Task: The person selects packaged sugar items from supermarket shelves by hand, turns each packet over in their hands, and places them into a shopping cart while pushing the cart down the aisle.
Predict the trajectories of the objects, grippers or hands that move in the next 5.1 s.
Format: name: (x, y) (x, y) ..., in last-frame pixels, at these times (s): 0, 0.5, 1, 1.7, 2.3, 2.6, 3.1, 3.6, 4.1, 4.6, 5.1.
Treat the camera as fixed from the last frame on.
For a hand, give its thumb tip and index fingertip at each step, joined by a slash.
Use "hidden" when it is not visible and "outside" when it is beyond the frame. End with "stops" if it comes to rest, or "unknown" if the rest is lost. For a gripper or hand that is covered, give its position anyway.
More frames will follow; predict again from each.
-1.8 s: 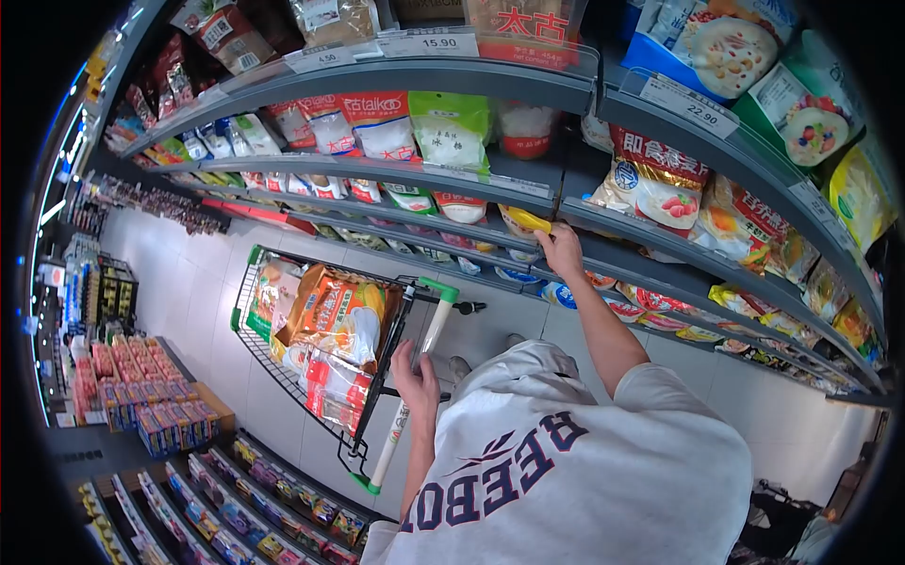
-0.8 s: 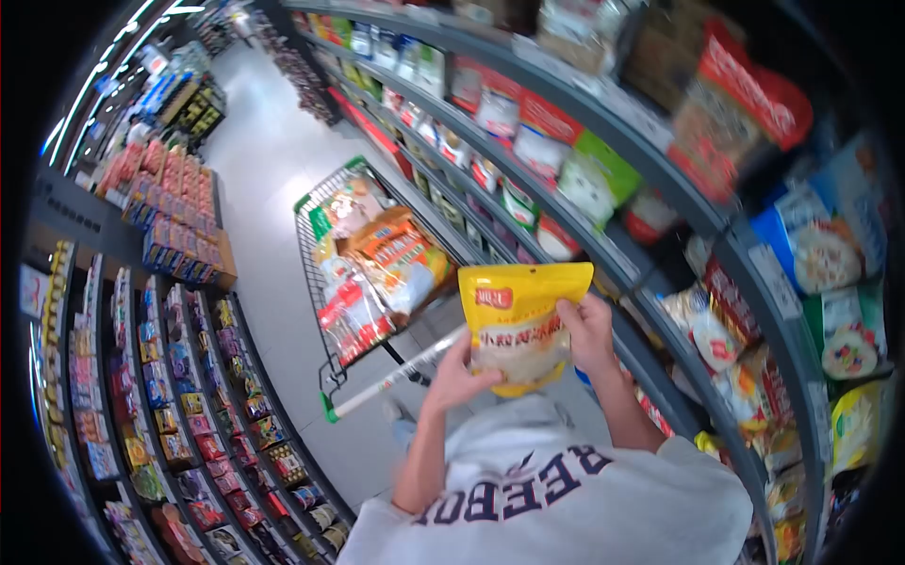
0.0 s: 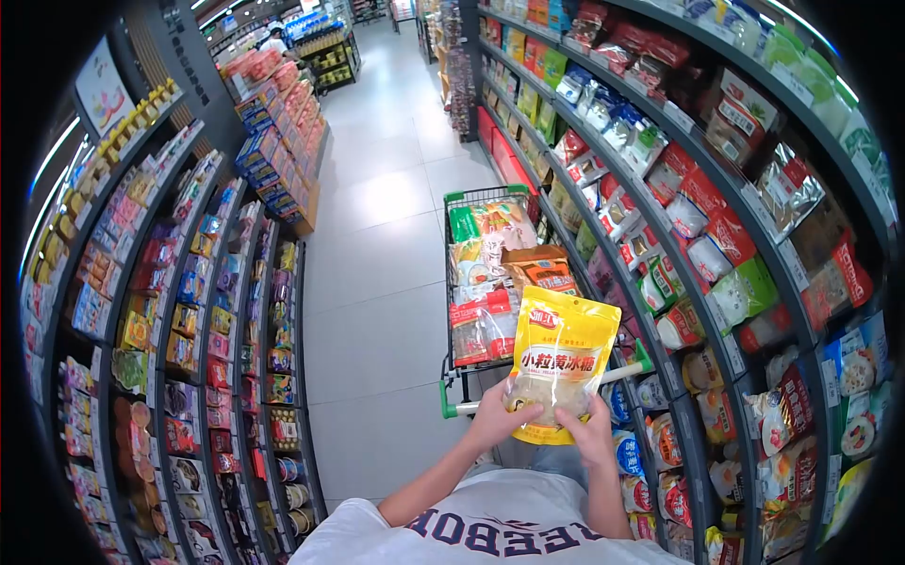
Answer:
yellow rock sugar pouch: (559, 366) (519, 348) (554, 325) (642, 293) (617, 305) (618, 316) (586, 354) (606, 368) (621, 346) (622, 347) (609, 360)
left hand: (540, 408)/(535, 380) (504, 390)/(497, 364) (546, 372)/(534, 348) (629, 350)/(599, 312) (604, 353)/(583, 324) (568, 343)/(550, 324) (576, 359)/(561, 336) (595, 371)/(592, 352) (582, 356)/(579, 336) (579, 357)/(577, 340) (580, 360)/(579, 343)
right hand: (556, 411)/(567, 386) (519, 396)/(533, 371) (558, 384)/(572, 341) (647, 345)/(653, 310) (626, 353)/(624, 320) (629, 348)/(626, 323) (606, 400)/(598, 367) (613, 385)/(605, 355) (631, 357)/(626, 340) (634, 357)/(627, 340) (621, 367)/(615, 346)

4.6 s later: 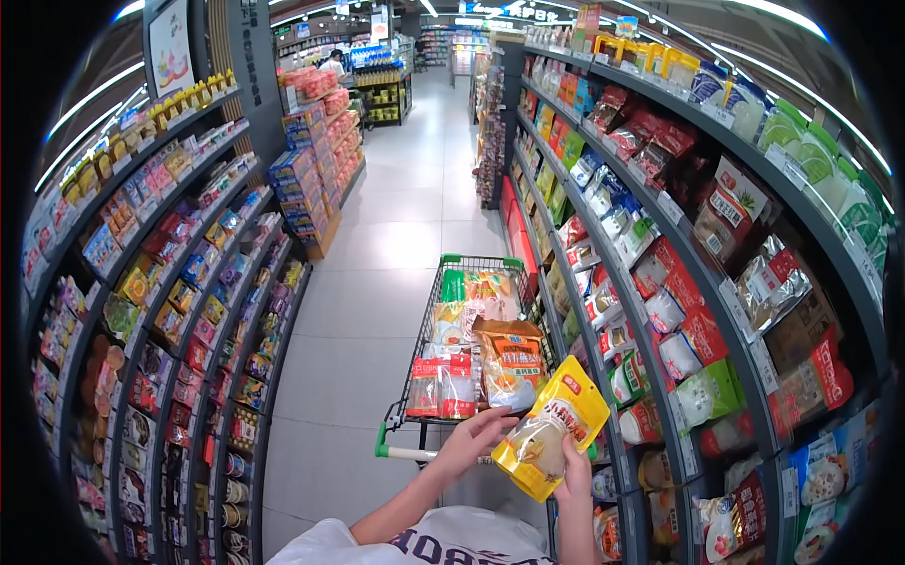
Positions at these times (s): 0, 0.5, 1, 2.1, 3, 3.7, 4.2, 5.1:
yellow rock sugar pouch: (553, 428) (536, 438) (548, 428) (543, 423) stops
left hand: (500, 427)/(507, 412) (502, 430)/(509, 416) (516, 467)/(518, 438) (514, 482)/(517, 434) stops

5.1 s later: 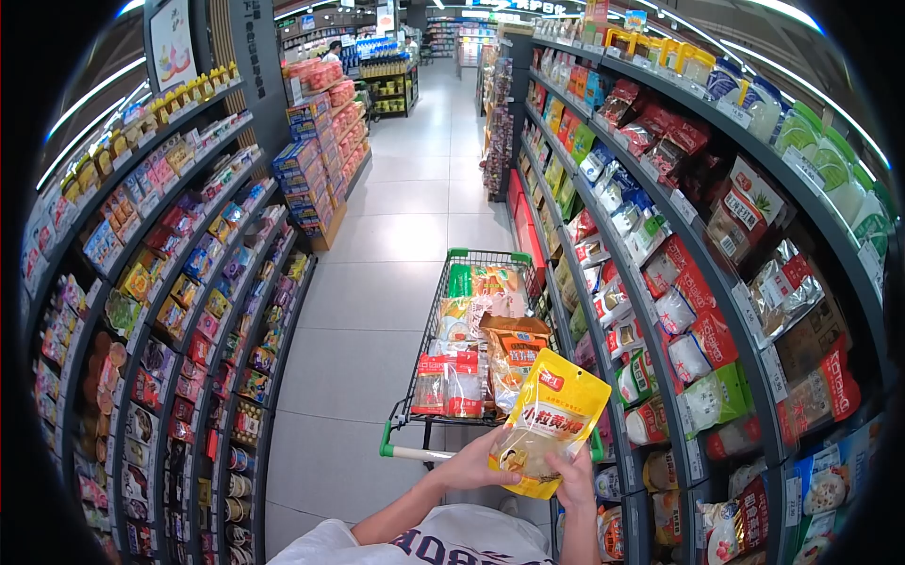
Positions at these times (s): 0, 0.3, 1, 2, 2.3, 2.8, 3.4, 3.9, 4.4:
yellow rock sugar pouch: (552, 422) (552, 423) (551, 424) (552, 427) (552, 428) (538, 415) (526, 436) (560, 423) (483, 381)
right hand: (545, 455)/(561, 425) (545, 455)/(560, 425) (545, 456)/(560, 426) (546, 460)/(560, 430) (545, 461)/(560, 430) (544, 462)/(562, 425) (533, 467)/(545, 440) (559, 443)/(576, 424) (479, 395)/(494, 375)

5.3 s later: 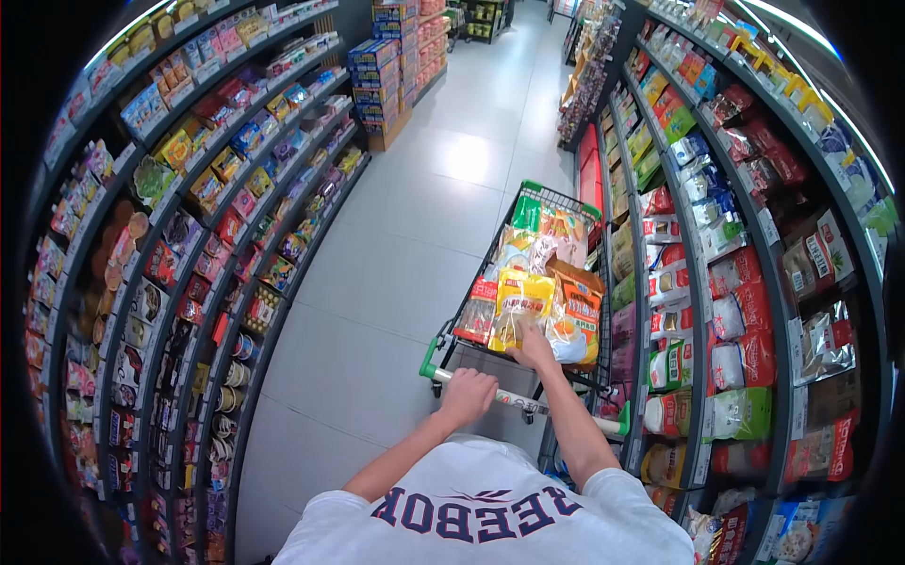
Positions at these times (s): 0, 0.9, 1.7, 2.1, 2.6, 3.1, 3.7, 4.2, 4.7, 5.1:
wire shopping cart with green corners: (539, 287) (536, 282) (543, 288) (550, 306) (548, 313) (541, 314) (544, 310) stops
left hand: (495, 388)/(493, 386) (486, 377)/(486, 368) (475, 364)/(473, 350) (476, 366)/(474, 355) (477, 372)/(474, 362) (475, 376)/(472, 365) (481, 373)/(480, 361) stops
right hand: (508, 350)/(522, 322) (505, 357)/(522, 345) (563, 400)/(566, 400) (565, 403)/(565, 407) (564, 410)/(566, 412) (560, 420)/(561, 420) (571, 414)/(583, 412) (655, 412)/(681, 413) (676, 407)/(683, 411) (676, 411)/(679, 415)

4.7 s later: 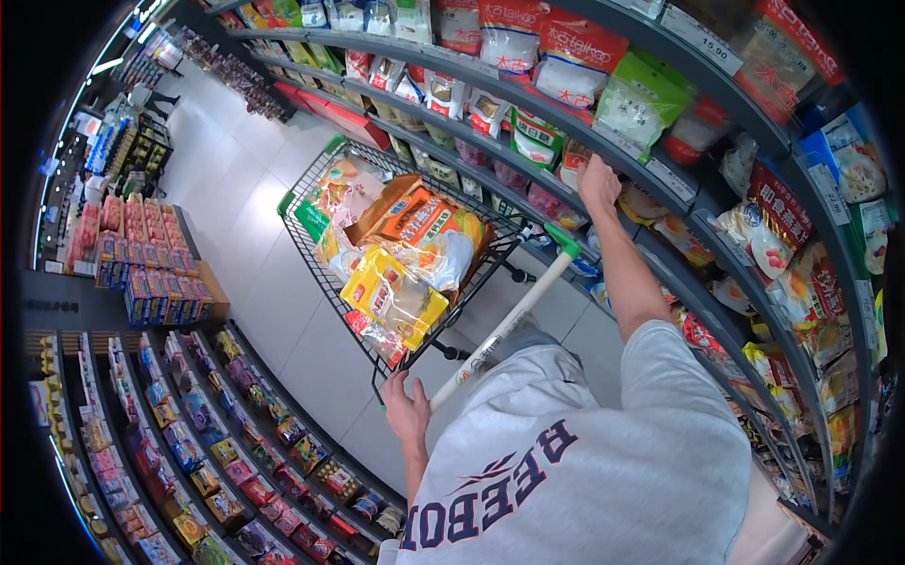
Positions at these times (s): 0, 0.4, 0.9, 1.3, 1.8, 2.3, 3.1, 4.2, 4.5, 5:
green and red white sugar pouch: (578, 165) (579, 167) (574, 174) (498, 264) (443, 314) (470, 326) (483, 331) (488, 284) (474, 288) (454, 304)
left hand: (417, 382)/(406, 374) (417, 382)/(406, 374) (416, 383)/(406, 375) (436, 369)/(400, 343) (456, 371)/(451, 350) (473, 391)/(463, 361) (471, 393)/(459, 360) (424, 374)/(428, 355) (411, 375)/(419, 355) (400, 383)/(412, 353)
right hand: (581, 165)/(592, 156) (587, 166)/(595, 163) (592, 166)/(595, 165) (517, 243)/(518, 233) (480, 322)/(503, 278) (487, 371)/(476, 340) (487, 351)/(475, 333) (488, 312)/(478, 291) (476, 313)/(467, 289) (460, 337)/(450, 307)

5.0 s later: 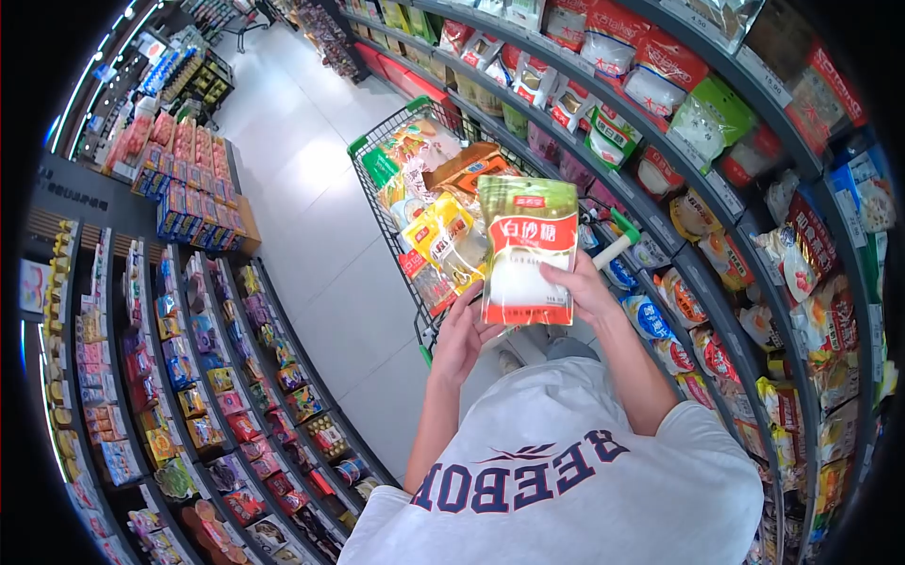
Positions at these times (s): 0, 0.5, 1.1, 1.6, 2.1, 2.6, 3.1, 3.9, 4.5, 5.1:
green and red white sugar pouch: (527, 250) (525, 259) (544, 252) (552, 259) (573, 275) (546, 232) (541, 191) (531, 185) (543, 203) (543, 203)
left hand: (468, 303)/(480, 284) (512, 319)/(493, 287) (503, 303)/(506, 287) (490, 294)/(506, 291) (520, 304)/(535, 303) (517, 273)/(527, 268) (516, 244)/(504, 240) (521, 275)/(506, 271) (515, 282)/(501, 282) (468, 308)/(455, 309)
right hand: (541, 267)/(534, 241) (534, 295)/(533, 256) (552, 286)/(549, 254) (549, 306)/(551, 259) (579, 308)/(581, 272) (574, 258)/(568, 228) (564, 204)/(562, 188) (535, 206)/(530, 175) (542, 266)/(534, 245) (543, 252)/(554, 229)

